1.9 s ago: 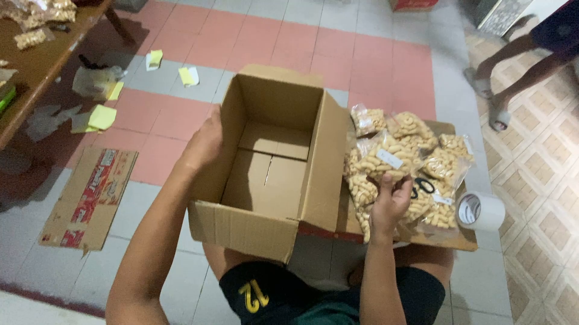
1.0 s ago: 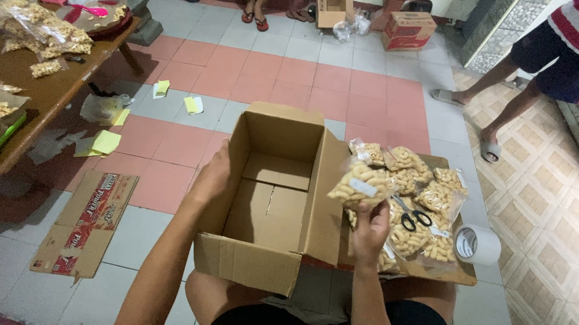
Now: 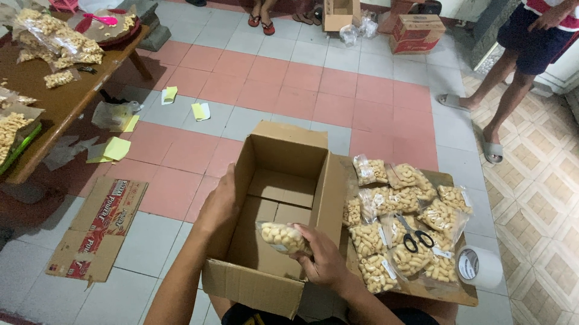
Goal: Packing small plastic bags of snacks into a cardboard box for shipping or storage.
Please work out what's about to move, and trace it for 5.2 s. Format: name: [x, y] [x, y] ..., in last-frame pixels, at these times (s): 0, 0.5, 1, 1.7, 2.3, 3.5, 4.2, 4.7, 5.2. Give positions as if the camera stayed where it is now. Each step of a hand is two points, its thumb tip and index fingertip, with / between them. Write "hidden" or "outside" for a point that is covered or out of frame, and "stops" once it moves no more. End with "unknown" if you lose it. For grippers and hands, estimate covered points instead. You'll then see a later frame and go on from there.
clear labeled bag of snacks: [282, 237] [283, 238] [284, 237] [269, 240] [268, 222] [271, 225] [277, 220] stops
right hand: [294, 255]/[297, 228] [294, 255]/[297, 229] [294, 255]/[299, 228] [282, 252]/[275, 227] [274, 221]/[274, 213] [272, 222]/[278, 218] [283, 212]/[284, 214] stops

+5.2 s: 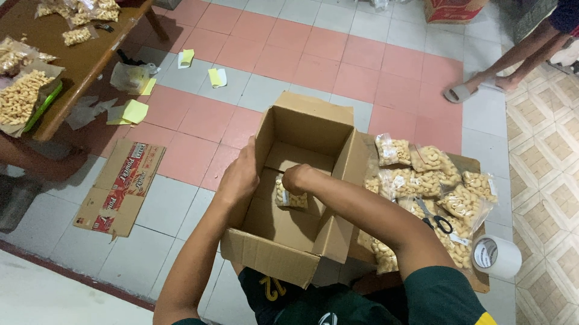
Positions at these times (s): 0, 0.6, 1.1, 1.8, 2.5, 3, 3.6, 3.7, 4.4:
clear labeled bag of snacks: [290, 193] [290, 193] [290, 194] [290, 194] [283, 195] [275, 191] [275, 196] [271, 205] [258, 219]
right hand: [298, 187]/[298, 189] [297, 188]/[298, 190] [298, 188]/[297, 189] [297, 183]/[296, 186] [292, 187]/[296, 188] [286, 187]/[291, 184] [285, 190]/[289, 187] [279, 198]/[283, 195] [264, 209]/[277, 205]

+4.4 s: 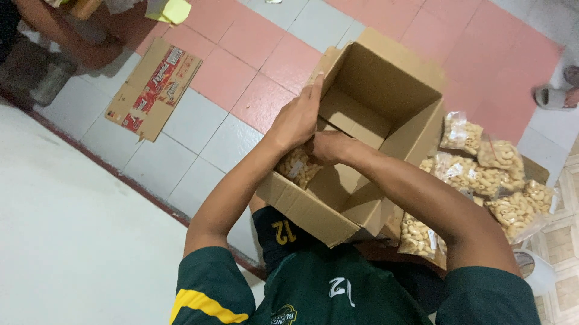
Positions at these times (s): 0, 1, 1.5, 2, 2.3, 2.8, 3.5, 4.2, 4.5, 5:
clear labeled bag of snacks: [299, 165] [303, 169] [351, 179] stops
left hand: [306, 117]/[321, 75] [309, 123]/[324, 78] [319, 123]/[331, 75] [364, 127]/[381, 86] [450, 196]/[472, 185] [416, 189]/[417, 186] [412, 194]/[419, 190] [412, 191]/[420, 188] [426, 190]/[443, 184] [451, 84]/[397, 34]
right hand: [308, 157]/[322, 156] [313, 171]/[322, 168] [358, 129]/[362, 129] [509, 220]/[510, 221] [529, 237]/[528, 241] [516, 230]/[514, 234] [534, 214]/[517, 211] [514, 213]/[509, 212] [498, 209]/[495, 208] [495, 209]/[489, 207]

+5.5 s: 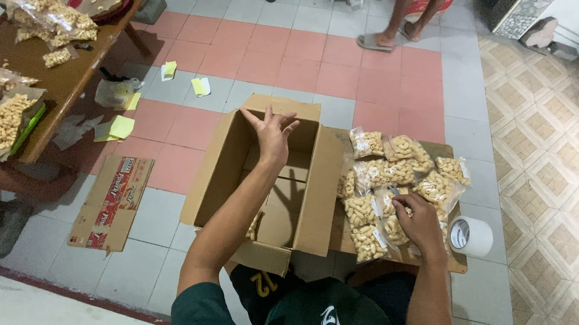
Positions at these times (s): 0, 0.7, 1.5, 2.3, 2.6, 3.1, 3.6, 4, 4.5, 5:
left hand: [285, 117]/[240, 110] [340, 164]/[347, 157] [336, 197]/[343, 181] [335, 198]/[341, 183] [336, 198]/[340, 184] [335, 196]/[340, 183] [337, 196]/[343, 183] [336, 197]/[342, 184] [336, 197]/[340, 183] [341, 190]/[352, 158]
right hand: [394, 200]/[392, 201] [393, 205]/[391, 204] [390, 207]/[388, 207] [390, 208]/[388, 206] [389, 210]/[389, 206] [392, 209]/[391, 204] [406, 197]/[407, 199] [370, 189]/[376, 181] [361, 187]/[363, 181] [389, 172]/[387, 170]

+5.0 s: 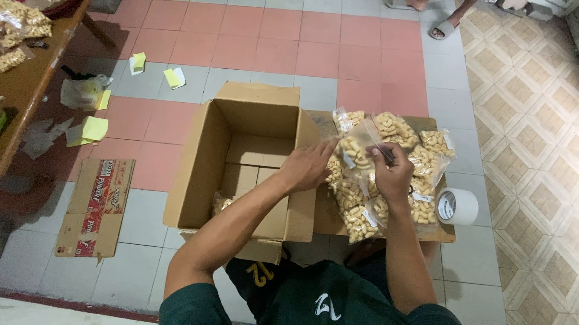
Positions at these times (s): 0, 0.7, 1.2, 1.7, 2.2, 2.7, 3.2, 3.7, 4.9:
clear labeled bag of snacks: [359, 147] [350, 151] [358, 151] [356, 152] [348, 157] [339, 137] [339, 135] [349, 132] [349, 142]
left hand: [327, 174]/[336, 139] [337, 147]/[333, 144] [351, 173]/[348, 148] [352, 171]/[346, 154] [348, 174]/[349, 154] [337, 143]/[333, 127] [338, 147]/[322, 122] [338, 150]/[330, 123] [330, 148]/[339, 143]
right hand: [374, 150]/[372, 149] [354, 159]/[360, 149] [369, 149]/[376, 146] [372, 159]/[385, 156] [361, 155]/[368, 142] [342, 164]/[363, 135] [341, 159]/[365, 133] [355, 153]/[378, 131] [367, 153]/[372, 135]

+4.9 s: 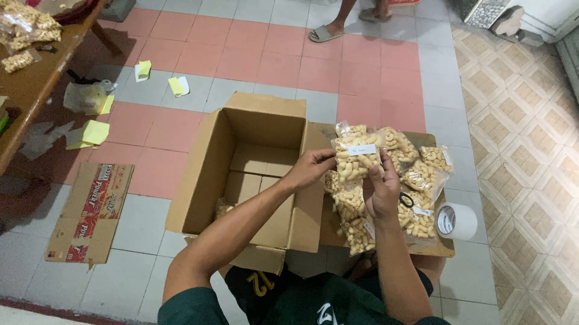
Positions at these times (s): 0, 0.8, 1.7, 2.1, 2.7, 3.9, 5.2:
clear labeled bag of snacks: [357, 155] [355, 152] [365, 151] [380, 142] [297, 143] [248, 176] [251, 177]
left hand: [337, 161]/[346, 156] [348, 169]/[346, 153] [347, 168]/[347, 156] [326, 173]/[329, 166] [245, 215]/[242, 197] [234, 208]/[224, 192] [230, 204]/[224, 191]
right hand: [373, 167]/[378, 150] [357, 164]/[382, 140] [372, 159]/[382, 151] [387, 148]/[396, 136] [306, 149]/[312, 135] [254, 175]/[251, 161] [261, 179]/[255, 163]

